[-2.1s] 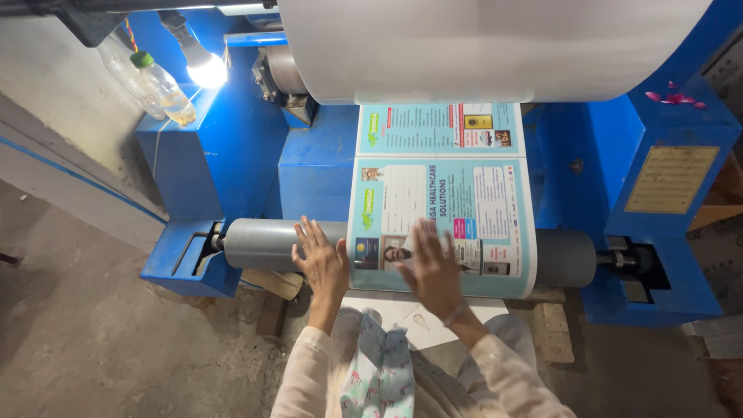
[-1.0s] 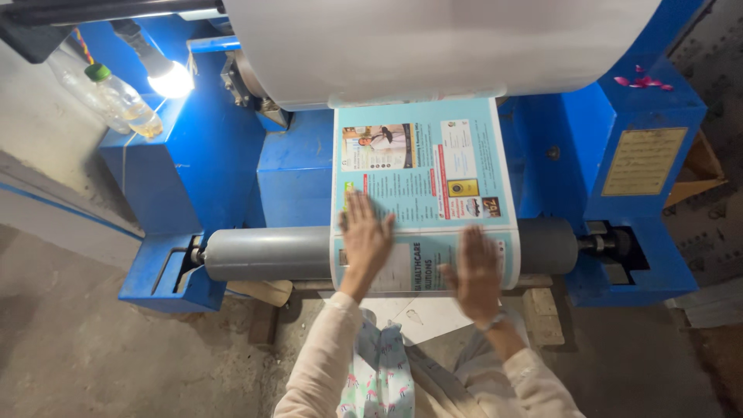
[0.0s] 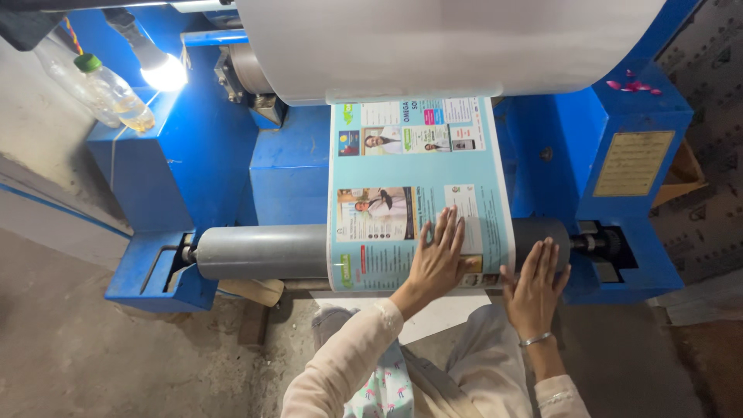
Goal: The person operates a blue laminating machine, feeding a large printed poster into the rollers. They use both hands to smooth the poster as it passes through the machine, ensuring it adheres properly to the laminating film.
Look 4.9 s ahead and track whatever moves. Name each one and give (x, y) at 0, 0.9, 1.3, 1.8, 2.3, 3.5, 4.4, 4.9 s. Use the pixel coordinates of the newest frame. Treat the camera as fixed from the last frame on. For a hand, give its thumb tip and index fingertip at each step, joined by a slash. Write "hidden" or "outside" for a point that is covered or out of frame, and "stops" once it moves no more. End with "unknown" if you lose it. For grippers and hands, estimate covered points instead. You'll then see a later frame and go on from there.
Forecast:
left hand: (474, 259)/(456, 217) (350, 256)/(317, 229) (469, 272)/(444, 227) (344, 217)/(312, 200) (336, 262)/(307, 234) (337, 261)/(306, 236) (376, 205)/(349, 182) (343, 254)/(312, 231)
right hand: (503, 269)/(541, 242) (373, 250)/(390, 212) (500, 262)/(535, 234) (392, 282)/(413, 238) (398, 235)/(420, 197) (354, 254)/(366, 213) (387, 302)/(405, 258) (462, 232)/(490, 202)

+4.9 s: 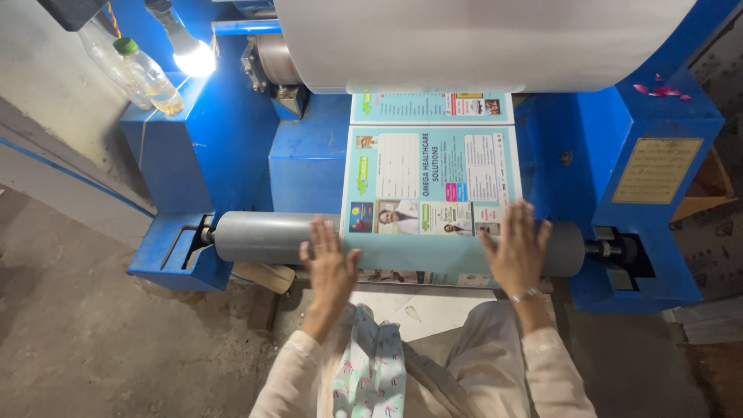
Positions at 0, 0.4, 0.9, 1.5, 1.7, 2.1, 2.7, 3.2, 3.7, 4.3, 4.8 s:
pale blue patterned cloth: (369, 366) (369, 366) (443, 370) (462, 381) (462, 381) (462, 381) (450, 376) (485, 350) stops
left hand: (358, 247)/(328, 222) (469, 254)/(451, 214) (337, 211)/(308, 195) (414, 221)/(391, 191) (431, 232)/(409, 202) (363, 228)/(340, 204) (496, 365)/(512, 343) (490, 325)/(500, 299) (405, 221)/(389, 192) (447, 214)/(428, 185) (429, 227)/(423, 197)
right hand: (481, 233)/(512, 204) (445, 364)/(447, 344) (547, 365)/(539, 354) (573, 395)/(571, 393) (556, 362)/(564, 356) (437, 246)/(451, 215) (387, 267)/(400, 223) (452, 228)/(470, 192) (441, 219)/(458, 188) (436, 255)/(459, 222) (430, 223)/(432, 191)

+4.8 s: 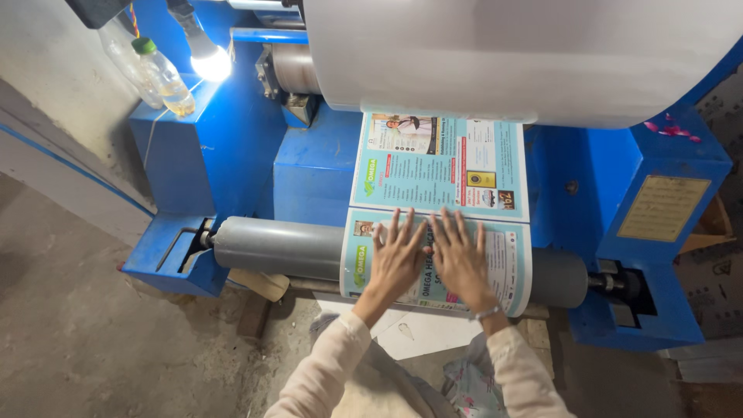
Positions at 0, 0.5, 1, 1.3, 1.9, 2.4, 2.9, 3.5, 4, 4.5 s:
left hand: (428, 248)/(425, 218) (376, 239)/(352, 210) (431, 247)/(426, 218) (429, 229)/(419, 201) (410, 255)/(403, 225) (360, 242)/(330, 228) (414, 266)/(398, 243) (415, 248)/(392, 225) (405, 246)/(367, 226) (464, 269)/(423, 243)
right hand: (430, 244)/(435, 212) (506, 253)/(534, 225) (430, 251)/(434, 218) (432, 232)/(436, 202) (435, 266)/(449, 236) (498, 258)/(525, 239) (426, 274)/(436, 247) (419, 250)/(441, 226) (411, 250)/(436, 223) (479, 273)/(533, 261)

